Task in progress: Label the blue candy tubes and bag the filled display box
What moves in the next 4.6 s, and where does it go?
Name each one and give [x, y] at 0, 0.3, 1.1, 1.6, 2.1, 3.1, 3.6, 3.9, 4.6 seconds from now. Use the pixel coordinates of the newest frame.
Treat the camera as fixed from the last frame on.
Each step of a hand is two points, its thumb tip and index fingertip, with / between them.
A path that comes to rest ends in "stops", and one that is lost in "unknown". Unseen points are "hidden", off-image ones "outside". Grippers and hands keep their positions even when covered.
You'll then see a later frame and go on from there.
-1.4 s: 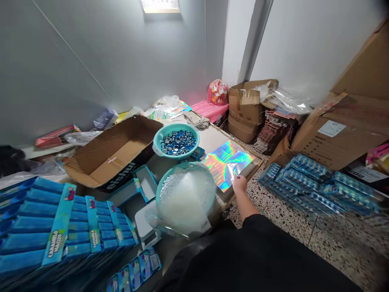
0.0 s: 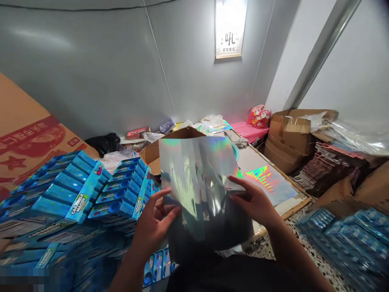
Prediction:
holographic sticker sheet: [204, 193] [196, 190] [199, 235] [202, 230] [205, 228] [206, 231] [203, 236] [204, 237] [204, 244]
left hand: [178, 208]/[168, 190] [168, 213]/[157, 194] [190, 233]/[197, 217] [197, 215]/[203, 197] [200, 215]/[206, 204] [207, 213]/[208, 211] [210, 218]/[209, 217] [210, 215]/[211, 215] [209, 220]/[207, 228]
right hand: [232, 197]/[229, 178] [235, 194]/[232, 176] [208, 219]/[207, 215] [207, 210]/[194, 208] [214, 202]/[204, 208] [211, 211]/[209, 204] [217, 216]/[209, 213] [217, 212]/[211, 214] [214, 219]/[213, 224]

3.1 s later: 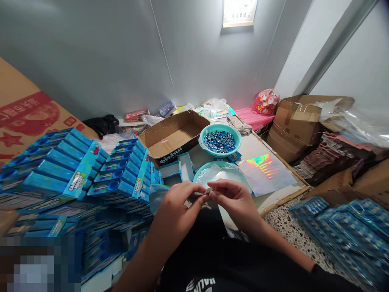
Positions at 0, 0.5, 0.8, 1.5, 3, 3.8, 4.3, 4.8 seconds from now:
holographic sticker sheet: [204, 213] [199, 217] [199, 219] [197, 227] [177, 206] [187, 205] [191, 205] [191, 205]
small holographic label: hidden hidden hidden hidden hidden [127, 256] [119, 276] [130, 271]
left hand: [206, 195]/[206, 194] [209, 200]/[207, 199] [208, 197]/[210, 197] [207, 202]/[205, 209] [206, 220]/[215, 220] [122, 260]/[117, 270] outside [124, 275]/[126, 275]
right hand: [210, 194]/[208, 187] [216, 198]/[207, 195] [215, 195]/[209, 196] [213, 201]/[211, 206] [218, 189]/[220, 192] unknown

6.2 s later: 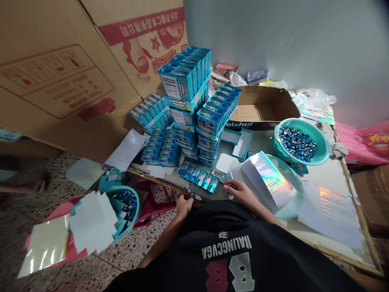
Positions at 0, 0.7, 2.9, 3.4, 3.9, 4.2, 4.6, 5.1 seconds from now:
holographic sticker sheet: [269, 181] [269, 181] hidden hidden hidden [194, 175] [229, 202] [192, 212]
left hand: [192, 192]/[191, 194] [189, 190]/[185, 186] [175, 185]/[173, 183] [172, 183]/[170, 183] [191, 182]/[191, 177] [233, 201]/[243, 188] [202, 175]/[207, 169] [192, 174]/[194, 161]

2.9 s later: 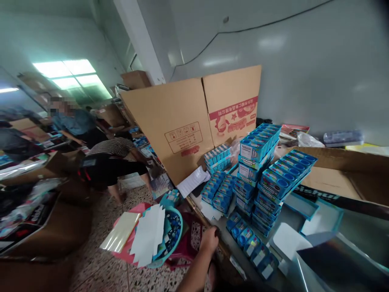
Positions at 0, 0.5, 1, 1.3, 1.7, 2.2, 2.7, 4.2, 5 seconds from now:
holographic sticker sheet: hidden hidden hidden [284, 238] [332, 289] [284, 277] [262, 289] [254, 275] [242, 283]
left hand: [221, 234]/[219, 230] [219, 231]/[217, 229] [250, 241]/[252, 235] outside/[332, 291] [269, 240]/[275, 236] [257, 233]/[262, 220] [256, 236]/[256, 233] [252, 236]/[252, 237] [249, 241]/[253, 235]

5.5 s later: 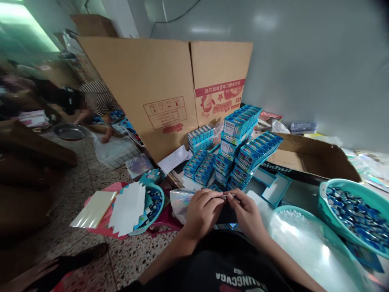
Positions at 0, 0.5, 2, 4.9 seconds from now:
holographic sticker sheet: [219, 213] [220, 212] [322, 262] hidden
left hand: [222, 201]/[225, 199] [222, 201]/[227, 196] [209, 191]/[204, 193] unknown
right hand: [227, 194]/[223, 199] [228, 192]/[225, 197] [365, 271]/[368, 268] unknown

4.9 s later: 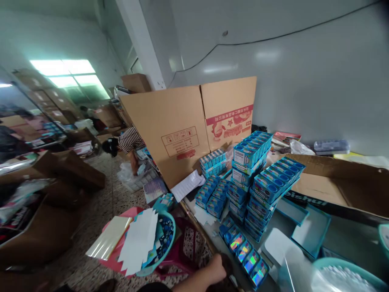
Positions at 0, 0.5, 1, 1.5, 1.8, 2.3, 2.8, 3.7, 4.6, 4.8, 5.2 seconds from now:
holographic sticker sheet: hidden hidden outside [313, 259] [278, 241] [251, 209] [236, 259] [229, 249] [241, 255] [231, 258] [229, 258]

